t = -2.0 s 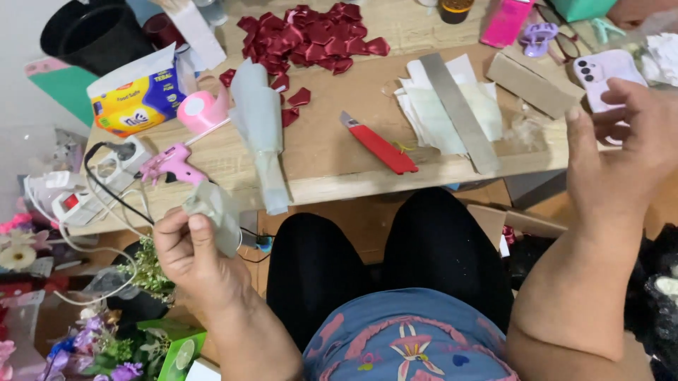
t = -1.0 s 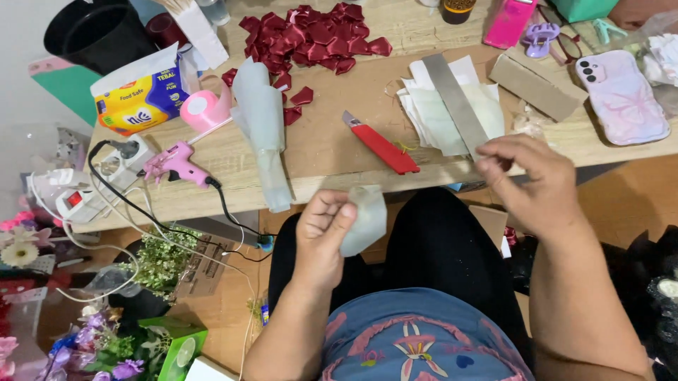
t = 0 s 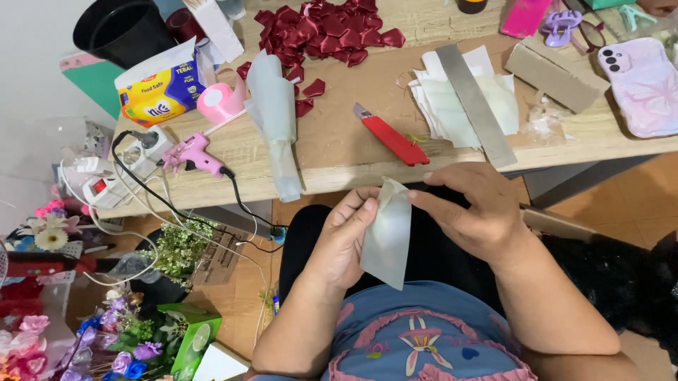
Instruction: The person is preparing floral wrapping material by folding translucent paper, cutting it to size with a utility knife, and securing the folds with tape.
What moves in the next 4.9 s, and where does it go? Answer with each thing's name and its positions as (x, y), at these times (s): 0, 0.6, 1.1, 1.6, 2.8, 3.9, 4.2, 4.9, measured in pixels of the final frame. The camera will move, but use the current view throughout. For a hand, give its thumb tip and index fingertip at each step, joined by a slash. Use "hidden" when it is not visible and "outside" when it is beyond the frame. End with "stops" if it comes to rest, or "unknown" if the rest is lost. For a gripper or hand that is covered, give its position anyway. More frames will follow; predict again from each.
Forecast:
translucent pale green paper sheet: (388, 235) (365, 205) (355, 191) (310, 183) (407, 214) (405, 235) (397, 224) (406, 231)
left hand: (370, 199)/(380, 195) (447, 259)/(419, 194) (381, 198)/(389, 193) (336, 194)/(356, 211) (402, 219)/(419, 242) (382, 207)/(387, 204) (367, 206)/(373, 205) (375, 197)/(381, 184)
right hand: (419, 189)/(410, 190) (414, 182)/(418, 186) (401, 194)/(400, 195) (551, 111)/(550, 114) (425, 216)/(419, 202) (411, 200)/(404, 185) (419, 202)/(422, 194) (422, 193)/(429, 187)

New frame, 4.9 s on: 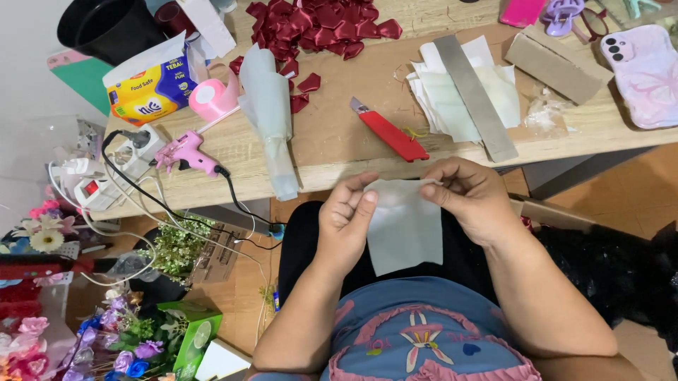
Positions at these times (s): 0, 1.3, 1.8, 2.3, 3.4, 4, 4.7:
translucent pale green paper sheet: (404, 225) (438, 190) (491, 84) (498, 94) (467, 106) (465, 112) (463, 107)
paper-wrapped pen bouquet: (269, 120) (269, 120) (269, 120) (269, 120) (269, 120) (269, 120) (303, 90)
metal ruler: (475, 98) (475, 98) (465, 83) (477, 76) (470, 84) (463, 92) (474, 100)
left hand: (371, 192)/(377, 178) (403, 172)/(405, 174) (436, 94)/(456, 70) (461, 109)/(445, 81) (444, 117)/(435, 89) (449, 111)/(440, 81) (310, 157)/(295, 134)
right hand: (420, 187)/(427, 181) (455, 151)/(451, 155) (475, 138)/(491, 127) (486, 144)/(499, 125) (479, 124)/(493, 100) (474, 122)/(484, 108) (418, 156)/(413, 146)

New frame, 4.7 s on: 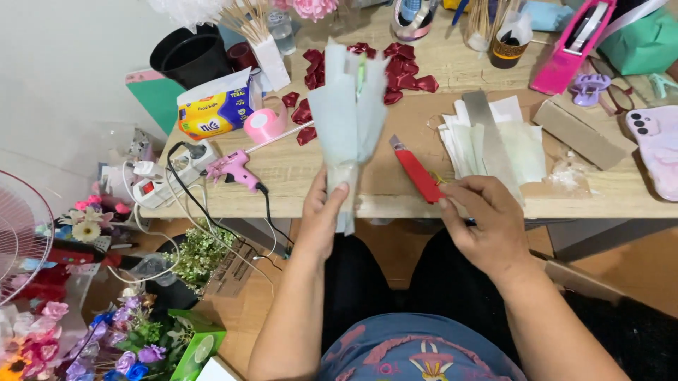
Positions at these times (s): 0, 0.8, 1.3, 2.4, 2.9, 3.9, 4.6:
paper-wrapped pen bouquet: (346, 127) (438, 142) (438, 139) (436, 135) (414, 134) (332, 124) (370, 135)
red utility knife: (416, 173) hidden hidden hidden hidden (427, 154) (436, 223)
left hand: (345, 185)/(332, 164) (425, 235)/(415, 180) (420, 228)/(416, 185) (418, 232)/(390, 182) (419, 226)/(394, 170) (361, 205)/(326, 171) (390, 225)/(352, 169)
right hand: (443, 196)/(440, 186) (442, 217)/(450, 202) (447, 202)/(445, 200) (429, 233)/(451, 189) (437, 216)/(448, 176) (432, 179)/(435, 148) (439, 249)/(449, 214)

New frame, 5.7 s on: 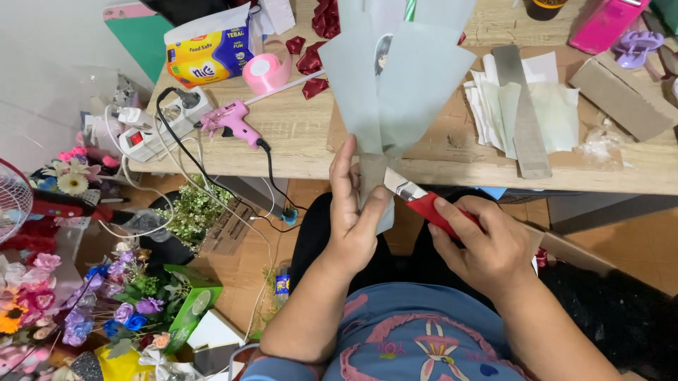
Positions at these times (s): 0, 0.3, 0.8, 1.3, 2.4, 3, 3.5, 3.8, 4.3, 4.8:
paper-wrapped pen bouquet: (390, 93) (388, 95) (389, 90) (389, 93) (378, 103) (415, 107) (410, 112) (387, 104) (357, 101) (356, 101)
red utility knife: (428, 206) (428, 209) (432, 206) (432, 202) (448, 186) (485, 148) (532, 119) (476, 121) (415, 121) (434, 126)
left hand: (382, 190)/(350, 140) (375, 188)/(344, 139) (383, 190)/(347, 142) (389, 193)/(350, 145) (382, 192)/(342, 145) (394, 200)/(368, 148) (388, 203)/(364, 155) (370, 195)/(343, 147) (357, 189)/(325, 145) (354, 181)/(327, 143)
right hand: (439, 219)/(437, 197) (441, 223)/(436, 198) (447, 222)/(441, 198) (445, 218)/(443, 196) (458, 206)/(466, 181) (484, 163)/(503, 139) (524, 135)/(556, 108) (475, 140)/(495, 113) (414, 139)/(425, 114) (427, 157)/(442, 133)

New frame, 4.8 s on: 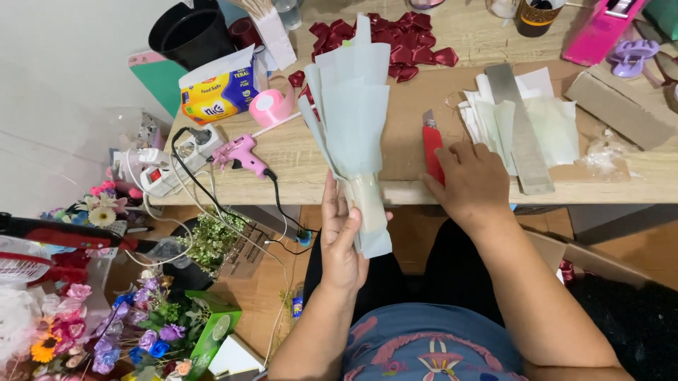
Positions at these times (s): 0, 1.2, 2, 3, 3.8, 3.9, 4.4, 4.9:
paper-wrapped pen bouquet: (352, 132) (408, 152) (439, 163) (412, 146) (425, 147) (427, 146) (426, 156) (403, 143)
red utility knife: (433, 148) (439, 163) stops
folded translucent pale green paper piece: hidden (403, 188) (369, 172) (358, 176) (360, 181) (360, 181) (356, 187) (357, 192)
left hand: (354, 209)/(328, 172) (395, 216)/(379, 193) (356, 196)/(367, 185) (372, 203)/(380, 184) (383, 209)/(392, 209) (384, 207)/(394, 207) (377, 211)/(389, 207) (378, 214)/(392, 211)
right hand: (429, 178)/(442, 153) (402, 224)/(414, 176) (460, 195)/(424, 173) (412, 217)/(445, 158) (445, 204)/(482, 151) (452, 206)/(487, 153) (424, 276)/(457, 167) (444, 207)/(436, 179)

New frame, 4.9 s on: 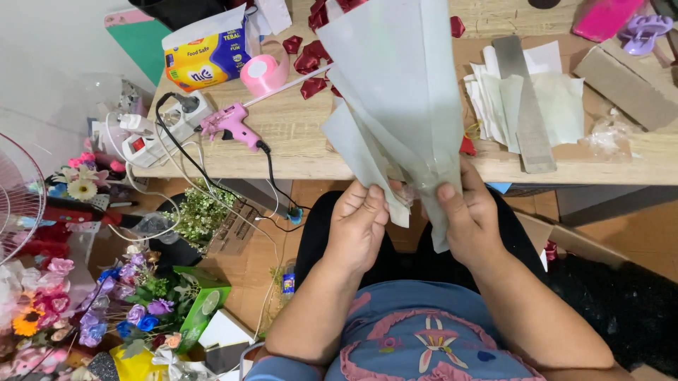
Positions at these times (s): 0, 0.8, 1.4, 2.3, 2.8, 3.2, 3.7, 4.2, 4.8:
paper-wrapped pen bouquet: (408, 111) (507, 109) (442, 127) (418, 125) (341, 64) (316, 96) stops
folded translucent pale green paper piece: (362, 157) (386, 97) (392, 103) (392, 103) (392, 103) (395, 94) (429, 93) (471, 126) (436, 194)
left hand: (378, 185)/(393, 182) (377, 116)/(366, 126) (428, 163)/(419, 120) (413, 167)/(398, 129) (354, 127)/(307, 89) (380, 144)/(384, 100) (391, 136)/(396, 126) (417, 163)/(425, 169) (426, 204)/(430, 197)
right hand: (447, 180)/(439, 151) (576, 169)/(477, 177) (506, 156)/(425, 207) (465, 194)/(457, 170) (479, 173)/(491, 144) (473, 175)/(479, 149) (460, 185)/(458, 162) (437, 187)/(437, 180) (450, 191)/(447, 185)

